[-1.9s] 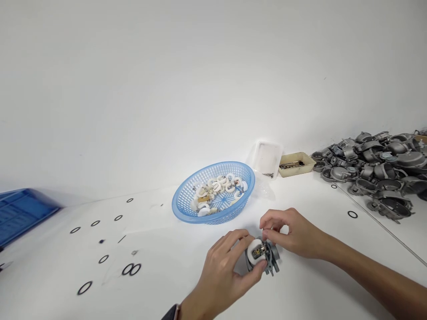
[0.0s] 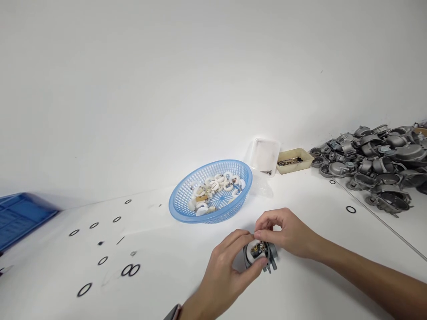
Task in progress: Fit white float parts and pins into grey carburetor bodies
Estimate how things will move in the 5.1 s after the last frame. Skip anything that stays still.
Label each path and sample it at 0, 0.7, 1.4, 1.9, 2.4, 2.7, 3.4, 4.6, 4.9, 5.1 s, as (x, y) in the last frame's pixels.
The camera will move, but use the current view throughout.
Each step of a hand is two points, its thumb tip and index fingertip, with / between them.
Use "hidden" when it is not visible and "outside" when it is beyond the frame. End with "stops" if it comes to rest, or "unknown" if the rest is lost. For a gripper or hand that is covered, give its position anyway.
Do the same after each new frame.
left hand: (260, 253)/(263, 244) (262, 252)/(262, 243) (259, 254)/(262, 243) (260, 254)/(261, 246) (260, 254)/(262, 242) (260, 254)/(262, 243) (260, 255)/(261, 246) (260, 255)/(258, 253) (260, 256)/(259, 252) (260, 255)/(260, 249)
right hand: (255, 235)/(255, 239) (255, 235)/(257, 238) (255, 234)/(258, 238) (256, 235)/(258, 239) (258, 239)/(261, 247) (260, 239)/(259, 247) (259, 240)/(258, 249) (259, 239)/(263, 252) (261, 239)/(265, 252) (261, 240)/(266, 252)

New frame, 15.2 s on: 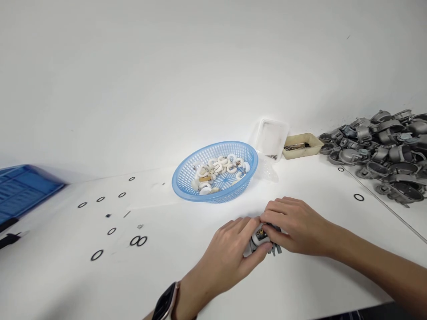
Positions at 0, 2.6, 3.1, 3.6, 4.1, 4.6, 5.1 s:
white plastic float: (259, 236) (263, 238) (264, 239) (266, 237) (262, 237) (260, 235) (252, 228)
left hand: (267, 239)/(262, 236) (275, 248)/(269, 233) (277, 249)/(269, 233) (277, 251)/(269, 230) (273, 244)/(269, 230) (274, 244)/(271, 228) (264, 234)/(260, 219)

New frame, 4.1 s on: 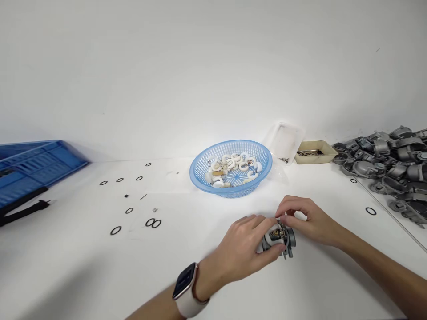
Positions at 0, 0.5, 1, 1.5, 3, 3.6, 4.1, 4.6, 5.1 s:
grey carburetor body: (282, 240) (281, 239) (281, 241) (275, 237) hidden hidden (291, 218) (280, 229) (284, 227)
white plastic float: (273, 236) (272, 233) (267, 224) (255, 209) (257, 210) (258, 211) (261, 215) (264, 214) (269, 223)
left hand: (285, 243)/(280, 230) (285, 244)/(283, 228) (279, 232)/(275, 217) (265, 211)/(262, 205) (265, 211)/(262, 207) (267, 213)/(264, 207) (268, 217)/(265, 206) (270, 218)/(269, 208) (274, 228)/(275, 210)
right hand: (281, 217)/(277, 224) (278, 217)/(284, 223) (281, 211)/(282, 220) (280, 258)/(271, 232) (310, 210)/(313, 207) (303, 214)/(303, 210) (292, 228)/(285, 208) (298, 223)/(289, 203) (310, 222)/(304, 231)

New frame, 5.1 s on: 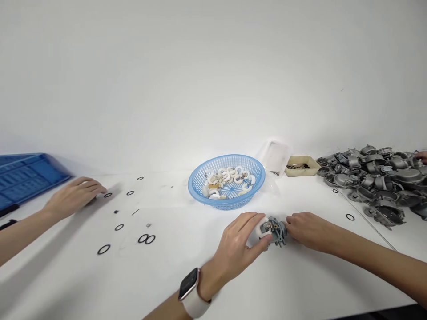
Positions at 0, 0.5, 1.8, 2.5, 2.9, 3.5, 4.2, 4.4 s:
left hand: (268, 233)/(267, 217) (275, 231)/(270, 222) (274, 230)/(274, 221) stops
right hand: (299, 228)/(294, 237) (295, 220)/(289, 221) (274, 219)/(272, 221) (271, 216)/(270, 217) (279, 230)/(271, 220) (276, 229)/(272, 224) (277, 230)/(272, 228) (277, 231)/(273, 230)

